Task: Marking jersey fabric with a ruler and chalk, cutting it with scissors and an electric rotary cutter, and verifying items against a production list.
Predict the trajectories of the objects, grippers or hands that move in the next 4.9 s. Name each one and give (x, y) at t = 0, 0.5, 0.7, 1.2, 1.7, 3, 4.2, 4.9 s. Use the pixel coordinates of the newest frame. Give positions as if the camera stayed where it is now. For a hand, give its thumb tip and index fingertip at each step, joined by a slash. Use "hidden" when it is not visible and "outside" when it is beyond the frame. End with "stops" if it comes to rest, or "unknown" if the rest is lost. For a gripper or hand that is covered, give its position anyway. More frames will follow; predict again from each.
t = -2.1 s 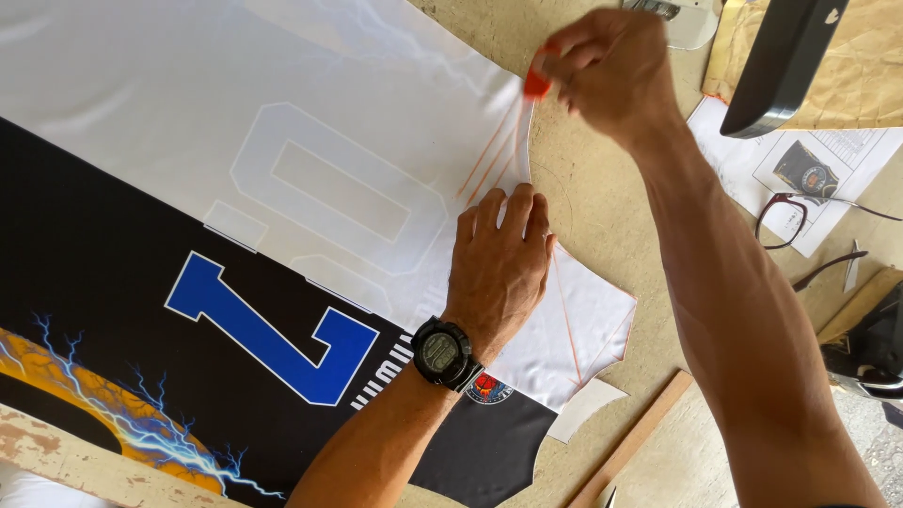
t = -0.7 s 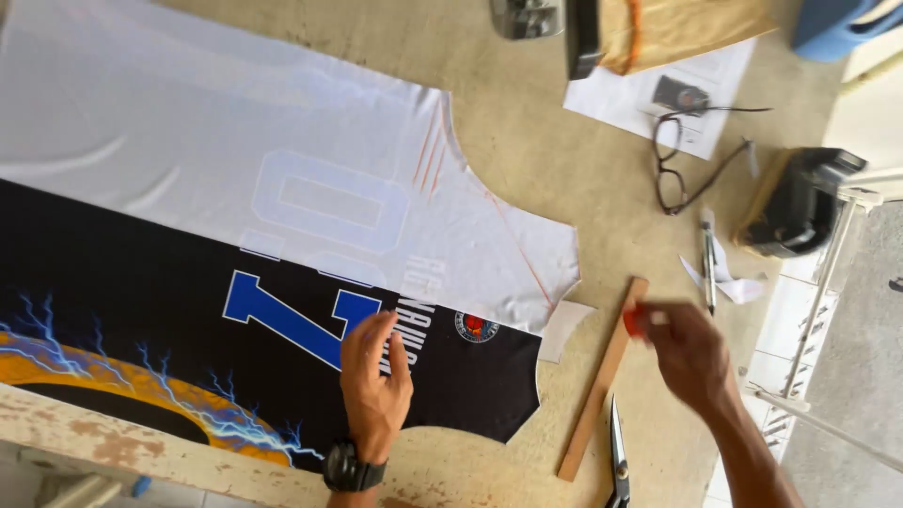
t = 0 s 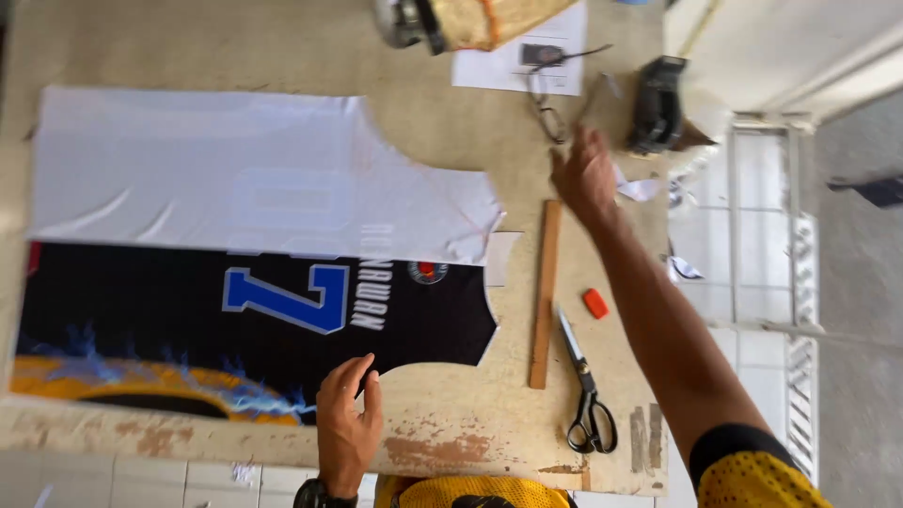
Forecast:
dark-framed eyeglasses: (557, 102) (544, 112) (541, 112) (496, 326) (489, 434) stops
electric rotary fabric cutter: (406, 21) (406, 21) (406, 21) (406, 21) (406, 21) (506, 69) (561, 106) (563, 103)
left hand: (375, 380)/(372, 358) (370, 395)/(366, 376) (389, 381)/(386, 360) (369, 402)/(363, 382) (427, 393)/(429, 374) (445, 236)/(447, 221) (516, 235)/(530, 215) (539, 282)/(549, 270)
right hand: (557, 154)/(572, 131) (563, 134)/(565, 135) (561, 139)/(563, 145) (553, 354)/(559, 359) (541, 443)/(536, 429) (522, 120)/(540, 137) (578, 161)/(589, 119) (571, 155)/(590, 119)

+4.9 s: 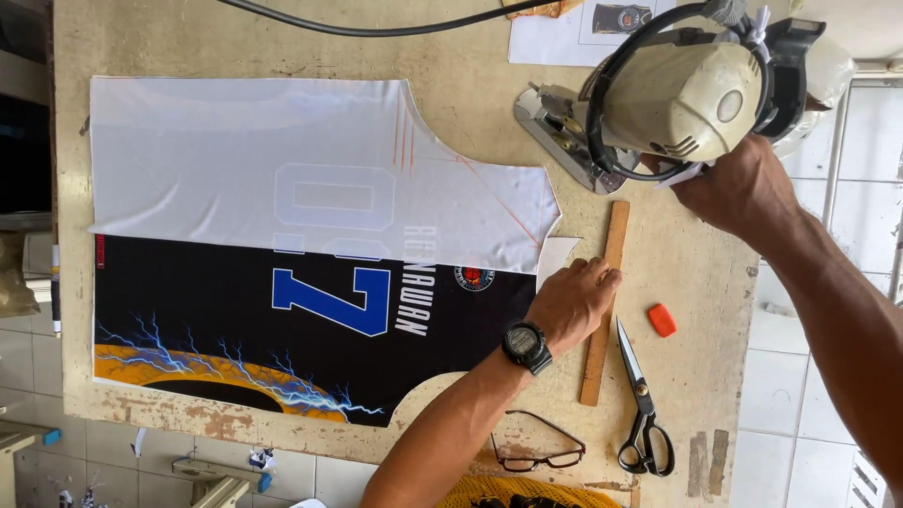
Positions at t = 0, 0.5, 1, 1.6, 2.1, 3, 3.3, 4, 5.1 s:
electric rotary fabric cutter: (660, 106) (659, 104) (660, 102) outside outside outside stops
left hand: (600, 288)/(613, 275) (570, 265)/(589, 242) (566, 258)/(587, 237) (526, 259)/(540, 238) (420, 358)/(419, 340) outside outside outside/(360, 487) (394, 471)/(392, 481)
right hand: (655, 154)/(685, 108) (657, 158)/(678, 117) (656, 159)/(680, 125) (493, 31)/(504, 17) unknown

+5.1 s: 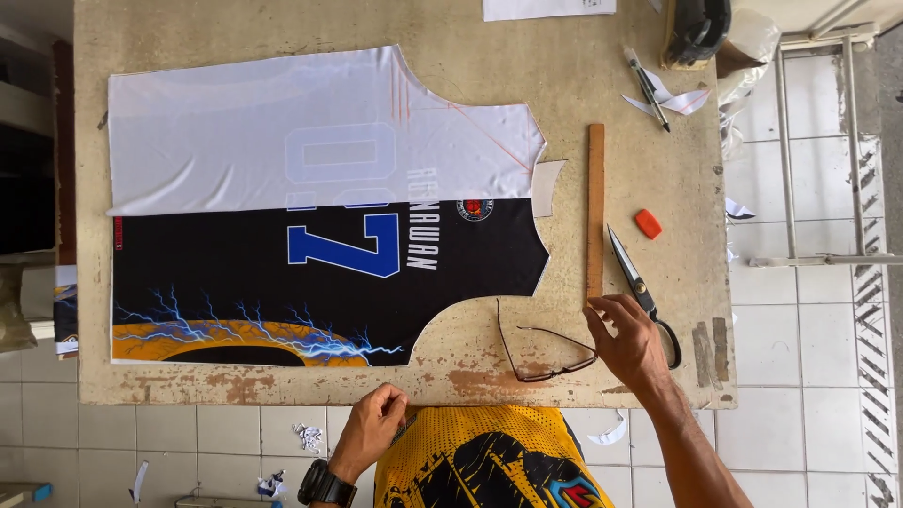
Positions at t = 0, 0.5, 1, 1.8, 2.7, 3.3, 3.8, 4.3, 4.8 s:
black-handled tailor's scissors: (641, 291) (641, 291) (641, 291) (641, 291) (641, 291) (641, 291) (641, 291) (635, 300) (650, 308)
left hand: (406, 399)/(405, 411) (418, 408)/(419, 402) (419, 404)/(419, 398) (421, 396)/(421, 387) (237, 283)/(228, 259) (161, 205)/(141, 195) (331, 265)/(324, 246) (532, 271)/(527, 259) (537, 258)/(533, 245)
right hand: (586, 314)/(589, 304) (581, 301)/(582, 290) (583, 295)/(583, 283) (582, 296)/(583, 287) (438, 408)/(456, 380) (433, 406)/(454, 377) (548, 369)/(551, 352) (643, 347)/(654, 338) (654, 361)/(666, 316)

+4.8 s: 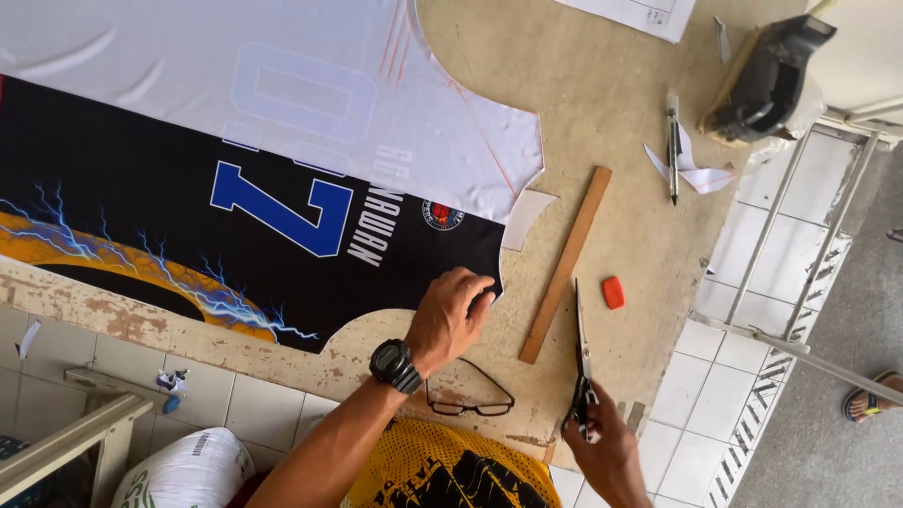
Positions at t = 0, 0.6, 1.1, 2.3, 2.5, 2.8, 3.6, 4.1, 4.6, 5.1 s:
black-handled tailor's scissors: (583, 374) (562, 287) (555, 255) (545, 261) (554, 266) (522, 205) (541, 238) (530, 218) (503, 170) (521, 211)
left hand: (490, 296)/(491, 281) (536, 276)/(542, 259) (546, 254)/(555, 241) (613, 206)/(598, 131) (625, 206)/(615, 131) (633, 204)/(618, 126) (608, 168)/(583, 95) (595, 153)/(576, 80) (623, 167)/(609, 84) (585, 140)/(565, 62)
right hand: (567, 423)/(596, 381) (562, 338)/(581, 318) (550, 300)/(570, 281) (537, 293)/(562, 284) (539, 288)/(562, 277) (536, 273)/(565, 286) (529, 261)/(550, 257) (518, 249)/(541, 246) (513, 234)/(545, 258) (509, 236)/(533, 235)

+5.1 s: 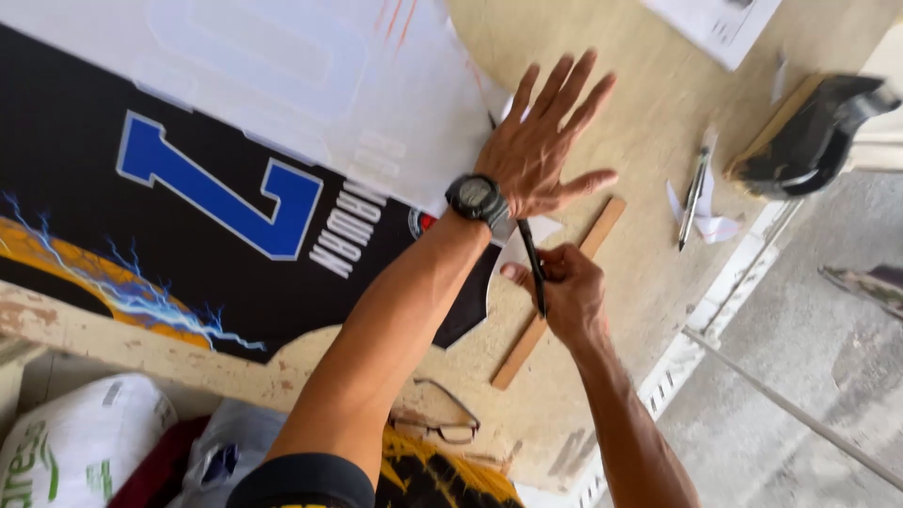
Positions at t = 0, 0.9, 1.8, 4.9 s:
black-handled tailor's scissors: (526, 237) (516, 212) (528, 222) (563, 394)
jersey panel printed CEPEDA 120 with white reverse: (254, 63) (254, 63) (254, 63) outside
left hand: (617, 173)/(612, 70) (615, 156)/(608, 54) (626, 145)/(627, 49) outside
right hand: (509, 267)/(532, 263) (496, 241)/(521, 242) (497, 221)/(520, 218) unknown

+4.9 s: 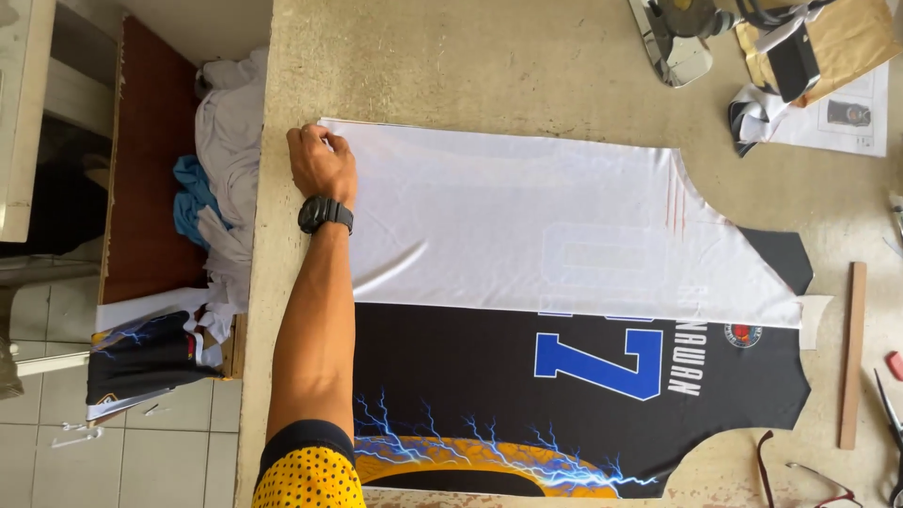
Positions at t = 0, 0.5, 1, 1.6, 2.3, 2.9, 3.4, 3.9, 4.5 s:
jersey panel printed CEPEDA 120 with white reverse: (543, 229) (542, 226) (556, 238) (546, 288) (547, 348) (530, 377) (517, 358) (527, 366) (526, 352)
left hand: (328, 140)/(326, 142) (325, 134)/(323, 135) (374, 316)/(375, 316) (377, 387)/(370, 382) (327, 403)/(315, 393) (279, 436)/(274, 427) (291, 449)/(275, 439) (290, 457)/(266, 446) (333, 451)/(310, 443)

